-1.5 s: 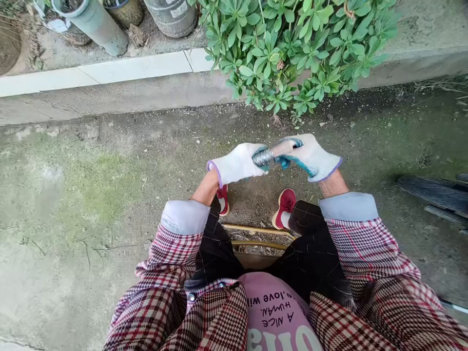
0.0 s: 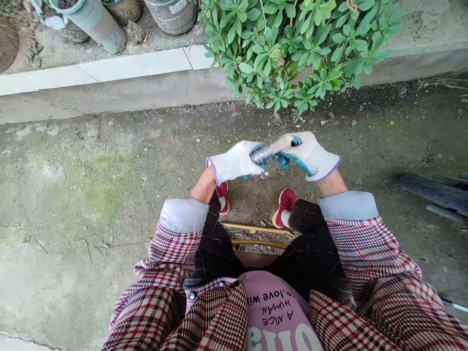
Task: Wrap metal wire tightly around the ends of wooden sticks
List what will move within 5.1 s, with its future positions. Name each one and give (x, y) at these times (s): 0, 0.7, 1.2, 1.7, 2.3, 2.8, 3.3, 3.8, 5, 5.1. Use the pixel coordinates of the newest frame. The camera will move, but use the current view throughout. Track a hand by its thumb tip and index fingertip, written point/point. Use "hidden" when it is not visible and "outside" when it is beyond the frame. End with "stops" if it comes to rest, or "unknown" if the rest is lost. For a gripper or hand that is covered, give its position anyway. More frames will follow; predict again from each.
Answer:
crooked wooden stick with wire coil: hidden hidden (243, 145) (252, 169) (232, 162) (234, 145) (244, 150) (245, 169) (179, 115) (176, 114)
straight gray wooden stick: hidden hidden hidden hidden (269, 167) (273, 168) (277, 169) hidden (272, 175) (272, 176)
thin metal wire: (269, 157) (267, 163) (260, 150) (271, 159) (263, 157) (253, 147) (262, 152) (266, 160) (222, 137) (219, 138)
right hand: (271, 151)/(274, 154) (273, 154)/(275, 157) (261, 162)/(264, 167) (272, 152)/(278, 154) (267, 158)/(269, 159) (260, 161)/(263, 167) (266, 154)/(271, 158) (270, 153)/(272, 155) (273, 184)/(270, 183) (274, 185)/(269, 183)

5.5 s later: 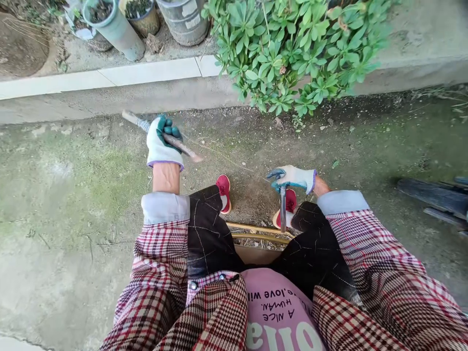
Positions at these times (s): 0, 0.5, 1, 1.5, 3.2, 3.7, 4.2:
crooked wooden stick with wire coil: (162, 137) (88, 216) (126, 256) (156, 244) hidden (128, 240) hidden
straight gray wooden stick: (283, 207) (261, 227) (288, 225) (337, 235) (397, 272) (430, 291) outside
thin metal wire: (223, 158) (187, 215) (207, 220) (250, 215) (261, 233) (267, 226) (392, 224)
left hand: (162, 109)/(167, 125) (77, 209)/(82, 210) (126, 236)/(116, 248) (153, 220)/(149, 225) unknown
right hand: (273, 187)/(269, 180) (254, 233)/(262, 230) (278, 212)/(282, 202) (339, 210)/(337, 204) (394, 238)/(400, 239) unknown

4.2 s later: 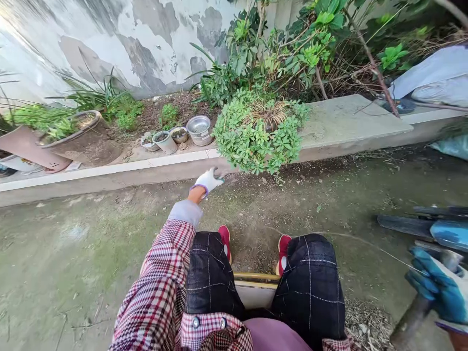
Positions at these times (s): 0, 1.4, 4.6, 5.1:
crooked wooden stick with wire coil: hidden (243, 168) (246, 193) (246, 191)
straight gray wooden stick: (424, 300) (249, 190) hidden (237, 196)
thin metal wire: (344, 235) (256, 180) (252, 203) hidden
left hand: (223, 183)/(218, 170) (255, 186)/(258, 196) unknown
right hand: (410, 256)/(419, 255) (257, 175)/(256, 171) (254, 198)/(255, 200) (248, 195)/(250, 199)

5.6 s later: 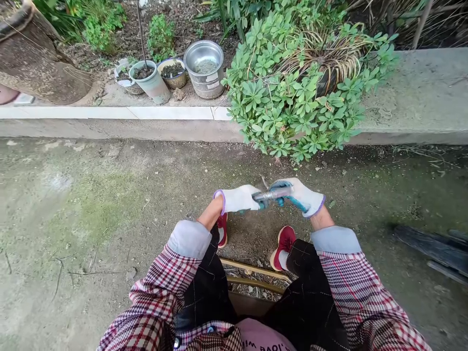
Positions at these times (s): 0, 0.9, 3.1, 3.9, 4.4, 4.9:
crooked wooden stick with wire coil: (265, 183) (280, 212) (279, 211) (275, 206) stops
straight gray wooden stick: (255, 197) (240, 194) (255, 185) (252, 181) (248, 197) (255, 187)
thin metal wire: hidden (268, 195) (269, 180) (267, 180) hidden hidden
left hand: (261, 206)/(261, 204) (243, 197)/(244, 200) (264, 190)/(265, 188) (257, 189)/(262, 187) (251, 198)/(253, 200) (257, 196)/(257, 197)

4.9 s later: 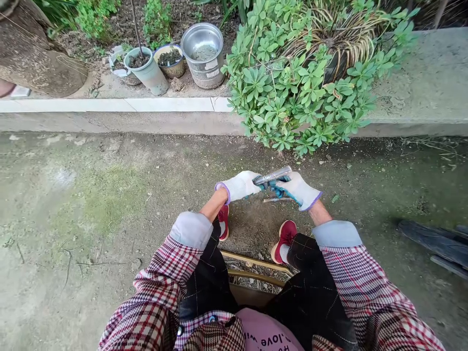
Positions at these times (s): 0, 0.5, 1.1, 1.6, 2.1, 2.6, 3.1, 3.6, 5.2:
crooked wooden stick with wire coil: (277, 200) hidden hidden hidden (274, 214) (275, 208) (269, 199) (272, 203) (273, 214)
straight gray wooden stick: (256, 181) (241, 188) (234, 158) (260, 200) (242, 180) (254, 176) (243, 191) (255, 179) (257, 195)
thin metal wire: hidden hidden (258, 164) (278, 189) (260, 179) (269, 175) (269, 176) (269, 177) (269, 190)
left hand: (258, 190)/(258, 191) (247, 189)/(249, 192) (244, 163)/(246, 159) (258, 203)/(260, 204) (247, 182)/(250, 183) (267, 188)/(268, 185) (250, 192)/(251, 195) (258, 190)/(263, 189) (254, 198)/(256, 199)
right hand: (270, 183)/(272, 185) (270, 188)/(269, 189) (270, 183)/(271, 185) (283, 176)/(283, 178) (263, 192)/(263, 196) (274, 182)/(274, 185) (270, 190)/(267, 192) (271, 182)/(274, 183) (274, 184)/(272, 186)

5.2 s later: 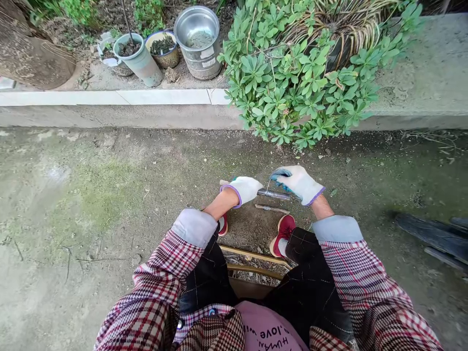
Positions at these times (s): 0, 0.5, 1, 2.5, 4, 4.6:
crooked wooden stick with wire coil: (272, 209) (273, 208) (273, 203) (270, 209) (267, 212) (263, 211)
straight gray wooden stick: (256, 190) (247, 171) (255, 187) hidden (252, 176) (252, 167)
thin metal wire: (268, 185) (261, 171) (269, 185) (259, 173) (270, 178) (266, 168)
left hand: (253, 193)/(255, 195) (249, 176)/(251, 177) (254, 188)/(257, 189) unknown
right hand: (273, 179)/(271, 181) (263, 184)/(261, 186) (273, 179)/(273, 181) (261, 185)/(262, 188) (274, 185)/(274, 188) (269, 182)/(269, 184)

